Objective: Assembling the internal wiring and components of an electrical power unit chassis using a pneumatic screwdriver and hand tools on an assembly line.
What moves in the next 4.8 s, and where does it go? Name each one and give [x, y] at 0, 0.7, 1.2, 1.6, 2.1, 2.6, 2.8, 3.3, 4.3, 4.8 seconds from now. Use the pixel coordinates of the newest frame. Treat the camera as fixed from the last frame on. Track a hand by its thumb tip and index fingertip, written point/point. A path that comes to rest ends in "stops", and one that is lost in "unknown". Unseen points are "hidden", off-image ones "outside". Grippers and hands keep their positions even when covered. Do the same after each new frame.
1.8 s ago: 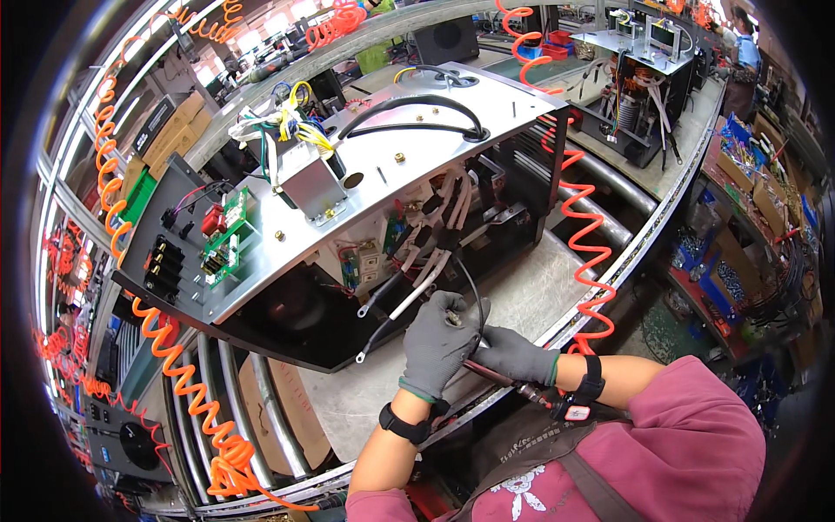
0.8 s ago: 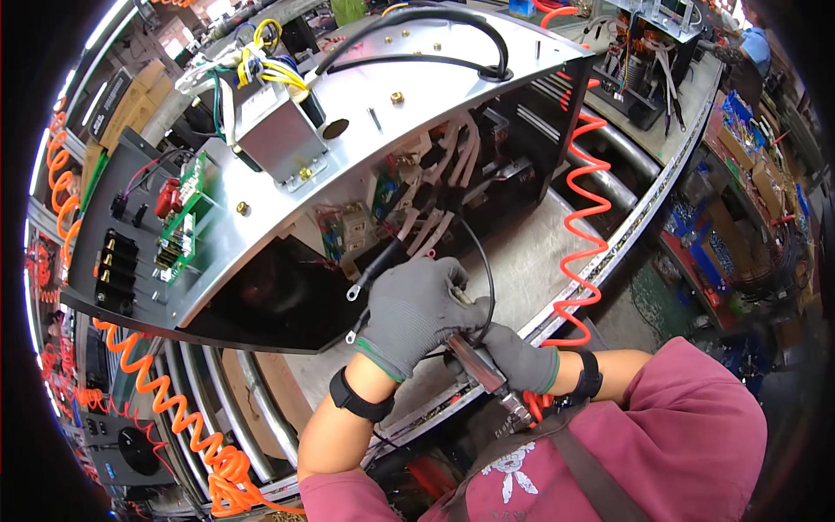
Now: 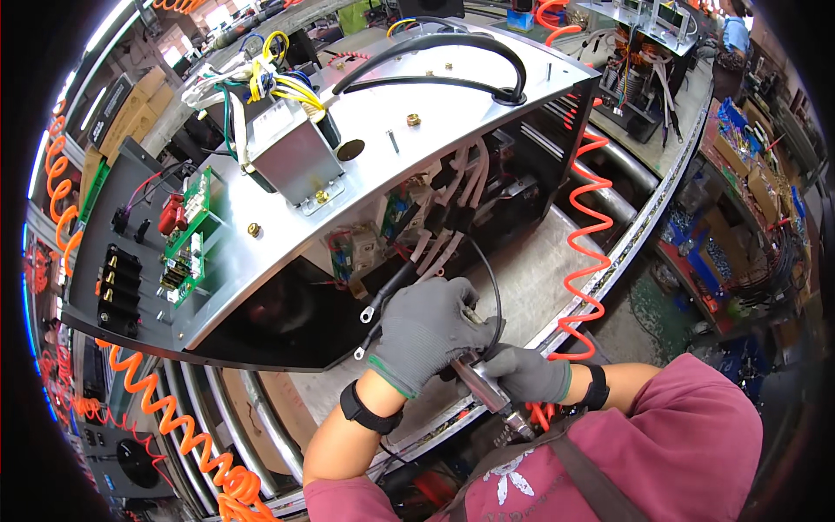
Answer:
silver pneumatic screwdriver: [480, 385] [493, 397] [486, 398] [481, 401] [469, 412] stops
right hand: [476, 361]/[451, 365] [449, 373]/[442, 364] [450, 373]/[441, 370] [445, 373]/[440, 377] [439, 386]/[432, 385] [431, 389]/[432, 389] [433, 390]/[434, 390] [437, 401]/[433, 390] [436, 388]/[435, 386] [438, 390]/[436, 390]

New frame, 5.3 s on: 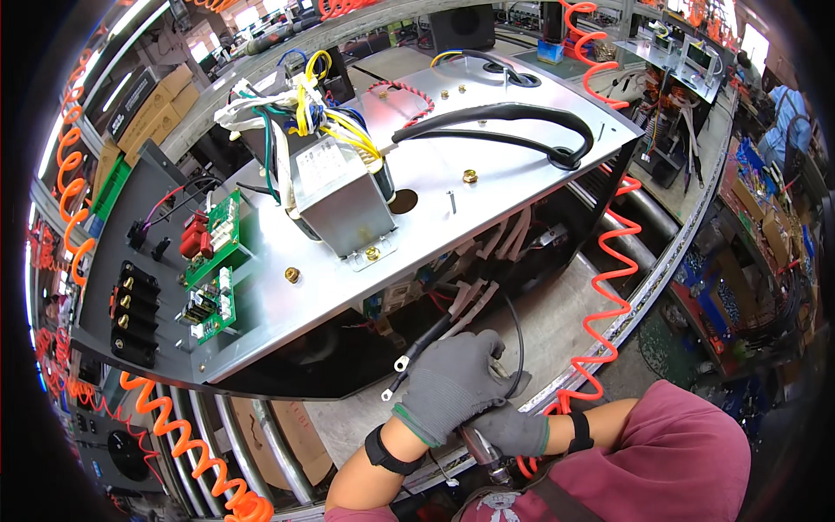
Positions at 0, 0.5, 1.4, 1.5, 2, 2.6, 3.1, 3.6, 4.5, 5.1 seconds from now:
silver pneumatic screwdriver: [480, 448] [479, 443] [606, 396] [607, 389] [565, 383] [541, 385] [533, 382] [536, 388] [536, 390] [521, 382]
long purple screwdriver bit: hidden hidden [495, 360] [496, 361] [486, 365] [467, 377] stops
thin black cable with white connector: [521, 346] [521, 346] [521, 346] [521, 346] [521, 346] [521, 346] [521, 346] [521, 346] [539, 366] [525, 372]
left hand: [522, 378]/[492, 352] [522, 371]/[490, 350] [460, 387]/[456, 378] [460, 382]/[456, 374] [444, 357]/[437, 342] [453, 372]/[445, 348] [454, 362]/[448, 338] [447, 348]/[446, 324] [517, 419]/[504, 404] [453, 420]/[467, 424]
right hand: [455, 435]/[450, 428] [444, 418]/[440, 413] [604, 419]/[599, 392] [604, 409]/[601, 384] [556, 404]/[553, 388] [534, 407]/[529, 384] [520, 401]/[513, 382] [525, 407]/[515, 393] [517, 400]/[511, 384] [501, 385]/[498, 371]

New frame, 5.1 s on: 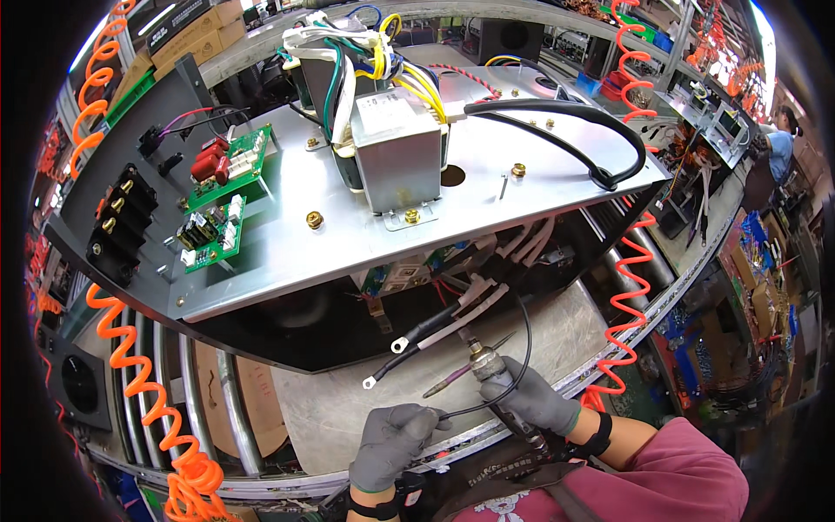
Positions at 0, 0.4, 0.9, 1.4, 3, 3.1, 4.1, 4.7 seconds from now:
silver pneumatic screwdriver: [502, 391] [499, 393] [497, 406] [495, 413] [477, 409] stops
thin black cable with white connector: [519, 378] [512, 370] [492, 361] [488, 356] [492, 353] stops
left hand: [433, 416]/[444, 423] [423, 404]/[430, 410] [414, 373]/[400, 378] [408, 375]/[398, 366] [407, 375]/[398, 364] [406, 374]/[397, 364] [400, 375]/[393, 367] [399, 378]/[393, 366]
right hand: [483, 391]/[481, 377] [482, 386]/[478, 376] [480, 394]/[463, 389] [477, 394]/[457, 392] [456, 400]/[445, 394] [453, 403]/[448, 398] [452, 401]/[451, 395] [454, 399]/[451, 391]

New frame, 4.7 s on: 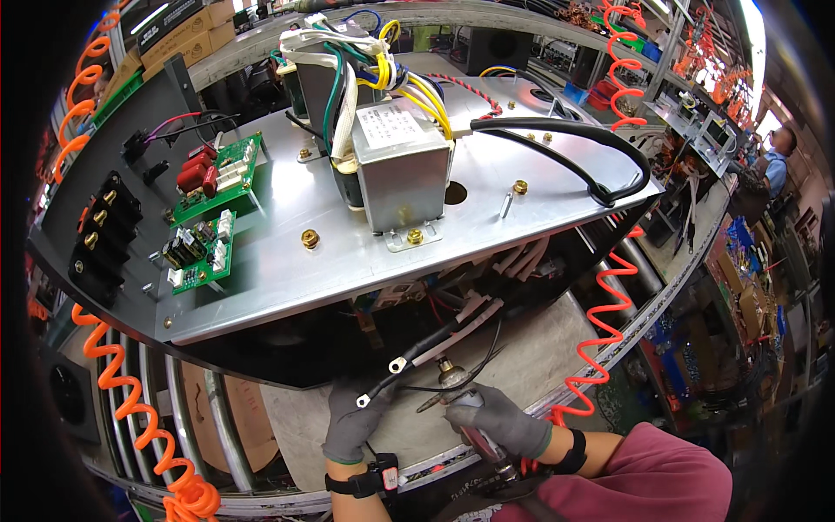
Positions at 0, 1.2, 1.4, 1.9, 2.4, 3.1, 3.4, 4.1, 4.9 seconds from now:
silver pneumatic screwdriver: [471, 420] [547, 439] [538, 444] [533, 437] [559, 435] stops
black and green pneumatic driver: hidden hidden hidden hidden hidden [335, 497] outside [561, 438] [524, 372]
thin black cable with white connector: [483, 363] [485, 409] [485, 409] [453, 361] [424, 384] [466, 374] stops
small steel wrench: hidden hidden hidden hidden hidden hidden hidden [651, 358] [575, 269]
left hand: [389, 392]/[383, 380] [336, 382]/[327, 372] [411, 411]/[398, 402] [432, 372]/[431, 355] [369, 402]/[357, 380] [383, 481]/[381, 486] outside [555, 423]/[552, 402] [536, 358]/[527, 364]
right hand: [448, 413]/[444, 405] [564, 452]/[554, 429] [557, 450]/[546, 432] [557, 441]/[540, 426] [583, 416]/[574, 404] [492, 404]/[476, 379] [518, 452]/[497, 434] [597, 457]/[610, 433] [557, 285]/[584, 240]

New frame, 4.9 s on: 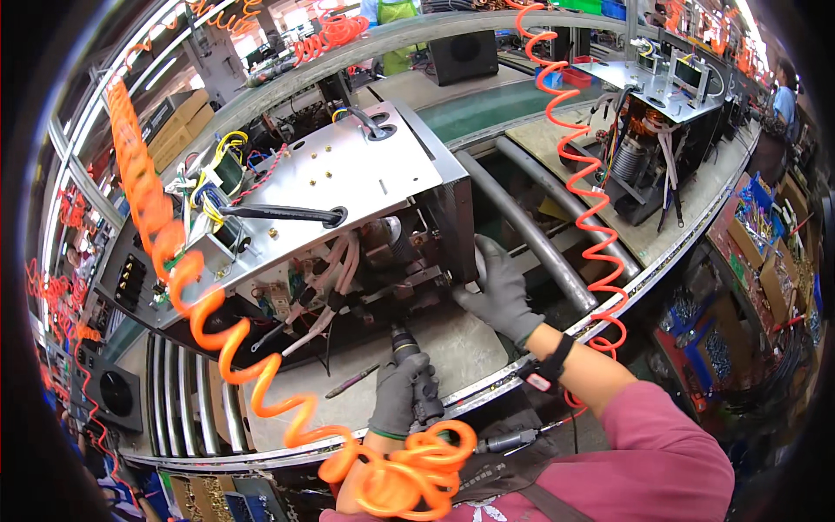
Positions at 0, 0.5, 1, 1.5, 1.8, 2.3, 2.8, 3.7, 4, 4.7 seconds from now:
black and green pneumatic driver: [415, 372] [420, 367] [385, 355] [388, 349] [419, 392] [412, 363] [415, 378] [404, 370] [408, 370] [359, 498]
left hand: [425, 360]/[422, 364] [430, 345]/[418, 348] [395, 305]/[403, 322] [396, 302]/[406, 315] [404, 311]/[407, 325] [425, 338]/[424, 342] [430, 337]/[427, 344] [416, 326]/[417, 329] [416, 326]/[418, 326] [386, 460]/[406, 459]
right hand: [460, 288]/[483, 239] [440, 281]/[466, 233] [441, 283]/[468, 238] [440, 284]/[468, 238] [435, 288]/[459, 241] [433, 283]/[459, 241] [433, 282]/[462, 241] [437, 284]/[466, 241] [438, 281]/[467, 241] [428, 445]/[385, 424]

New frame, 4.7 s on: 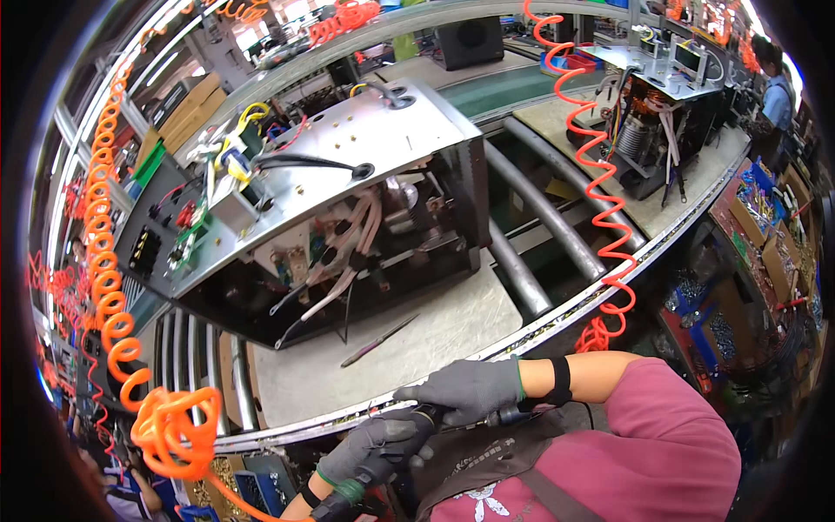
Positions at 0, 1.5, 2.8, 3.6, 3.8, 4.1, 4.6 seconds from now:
black and green pneumatic driver: [376, 467] [302, 454] stops
small steel wrench: hidden hidden [375, 375] [487, 309] [485, 300] [466, 276] [401, 328]
left hand: [405, 423]/[425, 424] [315, 441]/[297, 441] [393, 424]/[376, 396] [479, 267]/[478, 283] [474, 266]/[477, 279] [450, 259]/[453, 263] [384, 349]/[371, 333]
right hand: [445, 410]/[403, 388] [441, 362]/[425, 353] [471, 203]/[478, 168] [460, 216]/[474, 183] [463, 216]/[475, 181] stops

